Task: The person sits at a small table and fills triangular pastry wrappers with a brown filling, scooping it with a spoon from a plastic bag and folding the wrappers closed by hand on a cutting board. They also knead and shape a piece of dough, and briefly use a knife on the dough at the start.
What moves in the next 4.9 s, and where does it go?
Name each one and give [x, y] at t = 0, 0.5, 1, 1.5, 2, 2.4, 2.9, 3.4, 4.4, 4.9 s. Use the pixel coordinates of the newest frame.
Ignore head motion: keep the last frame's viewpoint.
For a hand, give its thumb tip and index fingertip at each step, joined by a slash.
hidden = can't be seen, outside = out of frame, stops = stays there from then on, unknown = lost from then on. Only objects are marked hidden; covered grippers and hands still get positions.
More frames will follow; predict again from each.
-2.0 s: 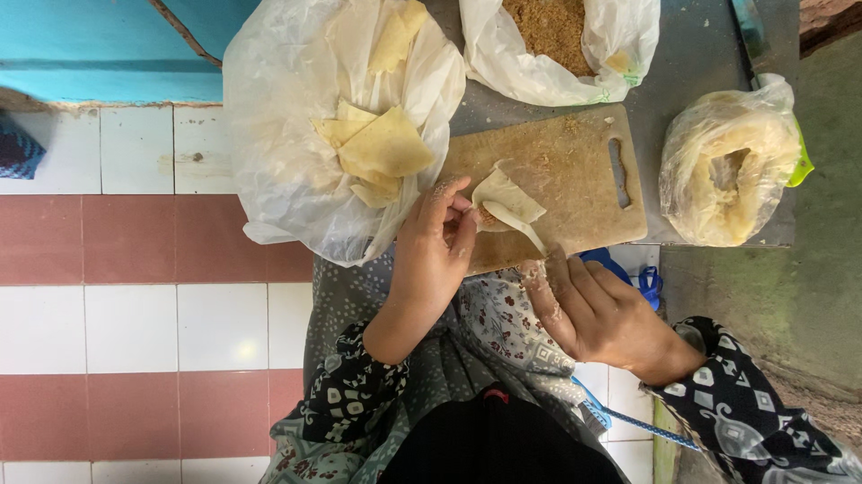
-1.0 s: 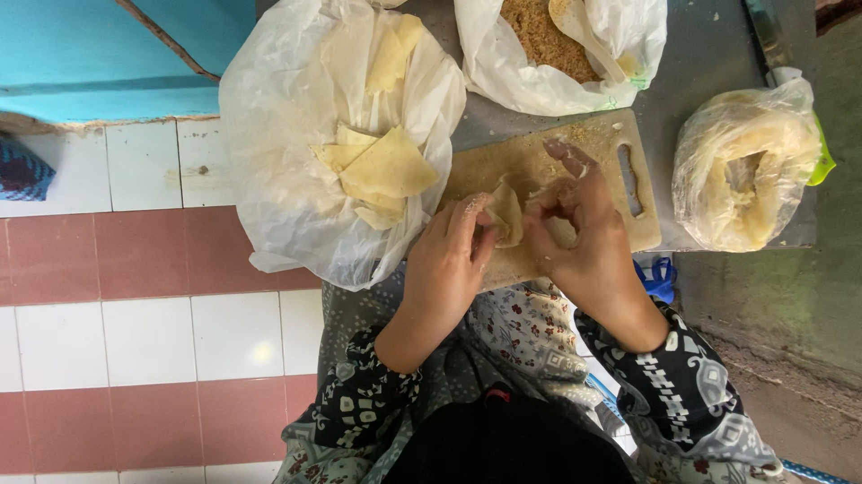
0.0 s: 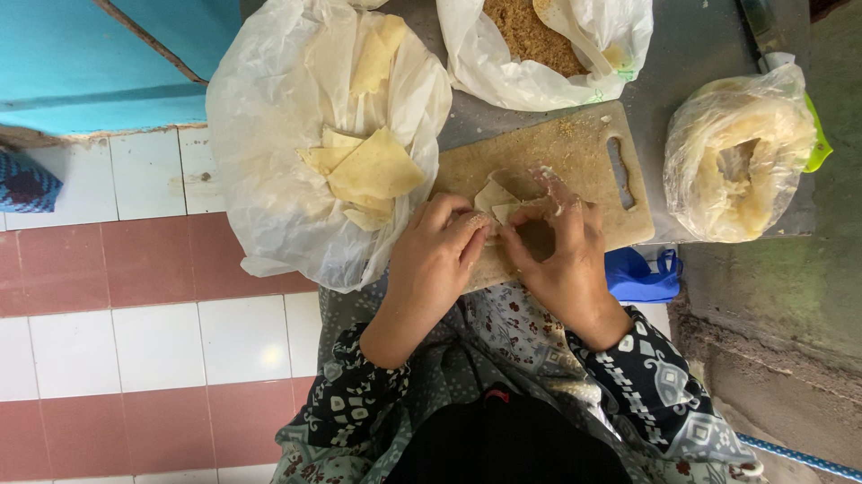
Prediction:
triangular pastry wrapper: [496, 206] [496, 205] [492, 208] [491, 204] [492, 201] [489, 210] [488, 201] [489, 204] [496, 193] [481, 175]
left hand: [484, 229]/[483, 219] [483, 231]/[484, 209] [477, 244]/[483, 225] [480, 243]/[486, 227] [485, 221]/[475, 209] [480, 226]/[471, 214] [486, 211]/[471, 204] [480, 216]/[477, 202] [471, 209]/[487, 172] [339, 213]/[266, 177]
right hand: [510, 231]/[547, 176] [514, 235]/[530, 193] [528, 256]/[509, 231] [509, 228]/[544, 175] [503, 217]/[525, 169] [498, 228]/[512, 183] [500, 214]/[513, 161] [494, 227]/[505, 187] [500, 201]/[508, 150] [483, 173]/[489, 107]

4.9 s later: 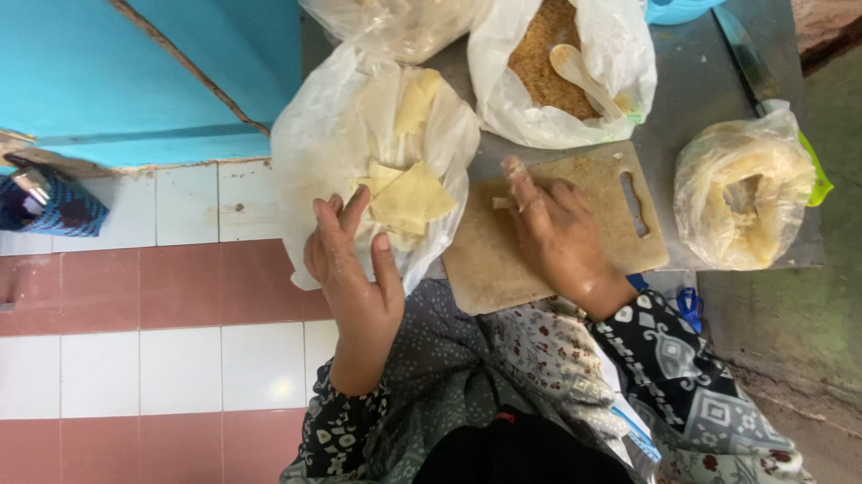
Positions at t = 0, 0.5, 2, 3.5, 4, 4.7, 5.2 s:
triangular pastry wrapper: [412, 196] [410, 195] [488, 226] [559, 228] [539, 243] [538, 244] [548, 242]
left hand: [382, 233]/[327, 199] [378, 211]/[364, 181] [478, 232]/[479, 216] [546, 245]/[543, 235] [516, 251]/[502, 223] [514, 246]/[505, 223] [527, 243]/[522, 226]
right hand: [507, 202]/[515, 145] [407, 42]/outside [502, 232]/[536, 176] [765, 266]/[739, 231] [679, 285]/[651, 261] [580, 255]/[559, 214] [602, 272]/[610, 231]

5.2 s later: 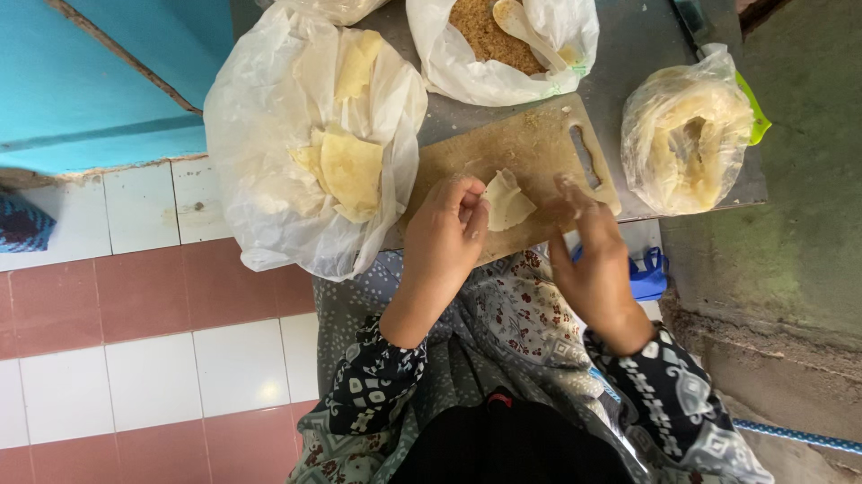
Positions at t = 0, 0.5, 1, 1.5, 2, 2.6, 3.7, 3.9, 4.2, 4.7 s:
cream plastic spoon: [524, 30] [524, 30] [516, 21] [507, 24] [525, 25] [505, 18] [539, 201] [524, 203] [511, 216] [504, 36]
left hand: [484, 204]/[477, 187] [482, 216]/[474, 192] [480, 214]/[473, 189] [517, 253]/[524, 233] [479, 225]/[469, 209] [483, 221]/[478, 207] [469, 213]/[462, 192] [466, 206]/[459, 186] [467, 204]/[460, 180] [487, 214]/[488, 176]
right hand: [558, 226]/[562, 184] [552, 237]/[541, 203] [553, 59]/[576, 1] [557, 54]/[569, 1] [582, 28]/[579, 3] [540, 1]/[536, 9] [602, 193]/[594, 191] [578, 214]/[577, 208] [539, 276]/[531, 259] [568, 104]/[555, 72]

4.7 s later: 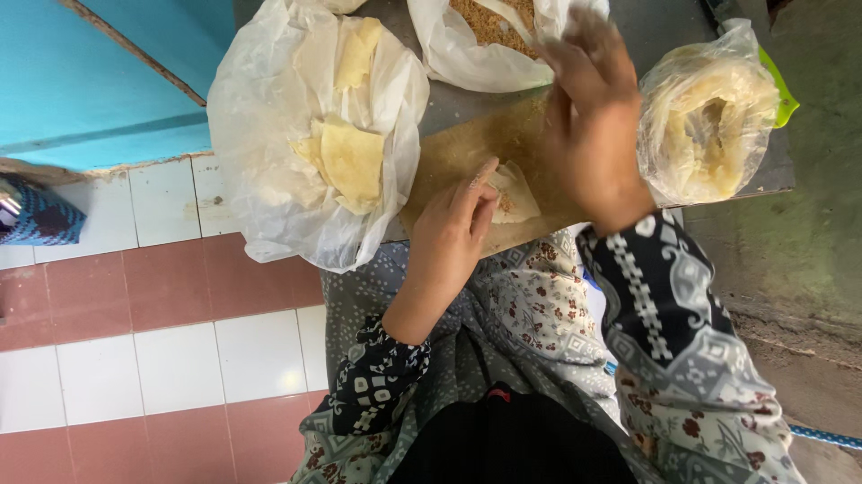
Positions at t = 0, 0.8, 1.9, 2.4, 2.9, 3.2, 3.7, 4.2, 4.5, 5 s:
left hand: [491, 204]/[492, 165] [493, 211]/[487, 199] [495, 214]/[490, 200] [489, 215]/[497, 196] [484, 221]/[494, 201] [498, 201]/[493, 193] [490, 206]/[487, 187] [499, 190]/[486, 183] [493, 197]/[495, 179] [499, 194]/[494, 183]
right hand: [573, 87]/[558, 53] [531, 201]/[528, 190] [519, 207]/[536, 188] [519, 217]/[526, 193] [521, 214]/[547, 194] [514, 217]/[541, 189] [510, 212]/[520, 187] [513, 197]/[536, 167] [512, 205]/[524, 173] [515, 200]/[529, 178]

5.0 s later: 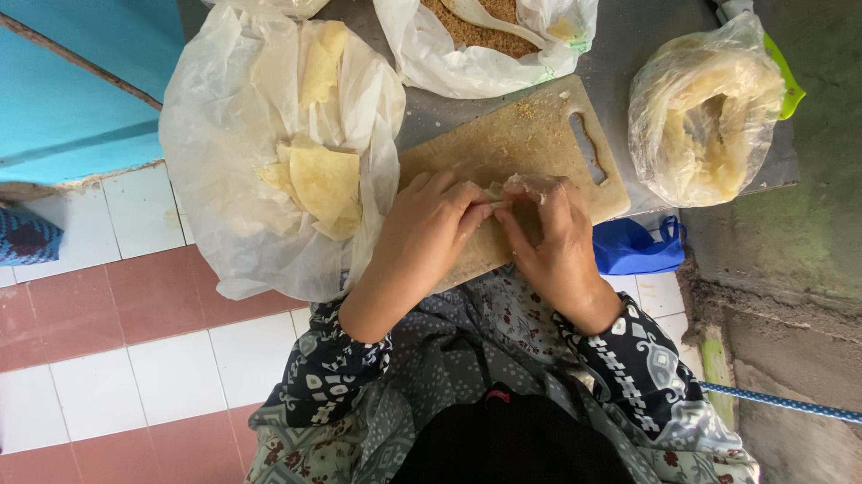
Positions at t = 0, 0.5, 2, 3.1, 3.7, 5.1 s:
triangular pastry wrapper: [496, 199] [487, 204] [490, 180] [478, 210] [488, 212] [485, 204]
left hand: [487, 209]/[482, 197] [484, 178]/[484, 163] [339, 227]/[297, 216] [472, 225]/[476, 209] [476, 223]/[477, 207] [476, 219]/[477, 194]
right hand: [504, 211]/[519, 189] [499, 223]/[504, 201] [518, 202]/[524, 159] [493, 212]/[507, 138] [503, 192]/[519, 163] [496, 219]/[510, 164]

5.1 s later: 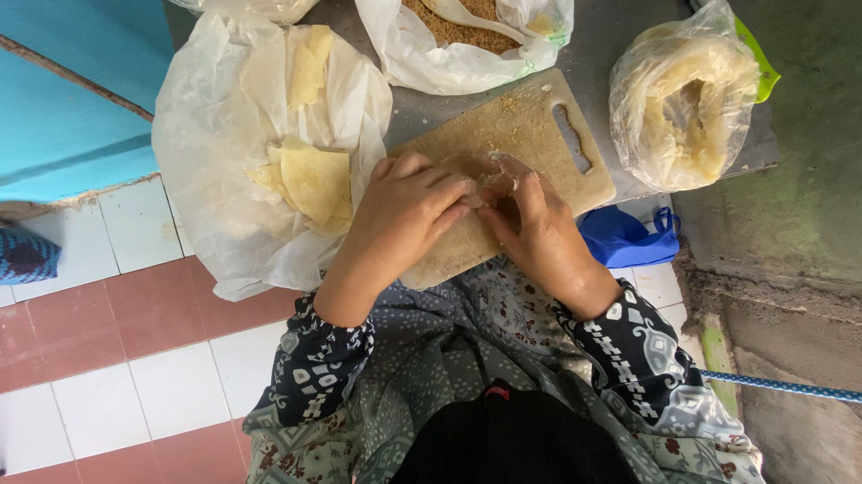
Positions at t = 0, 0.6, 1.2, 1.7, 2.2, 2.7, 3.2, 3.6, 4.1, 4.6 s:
triangular pastry wrapper: [474, 198] [469, 192] [470, 177] [436, 102] hidden hidden hidden hidden hidden hidden
triangular pastry wrapper: [315, 183] [315, 183] [315, 183] [315, 183] [315, 183] [326, 178] [451, 169] [462, 219] [490, 243] [487, 194]
left hand: [466, 212]/[466, 188] [456, 189]/[458, 166] [450, 176]/[437, 113] [228, 227]/[133, 209] [265, 209]/[251, 187] [325, 196]/[307, 165] [415, 202]/[440, 192] [420, 213]/[457, 204] [475, 236]/[468, 222] [459, 197]/[453, 194]
right hand: [486, 212]/[496, 157] [481, 204]/[490, 157] [484, 191]/[494, 138] [442, 109]/[441, 31] [256, 124]/[192, 38] [345, 177]/[335, 91] [474, 198]/[465, 162] [518, 253]/[529, 204] [517, 224]/[525, 174] [705, 127]/[693, 105]

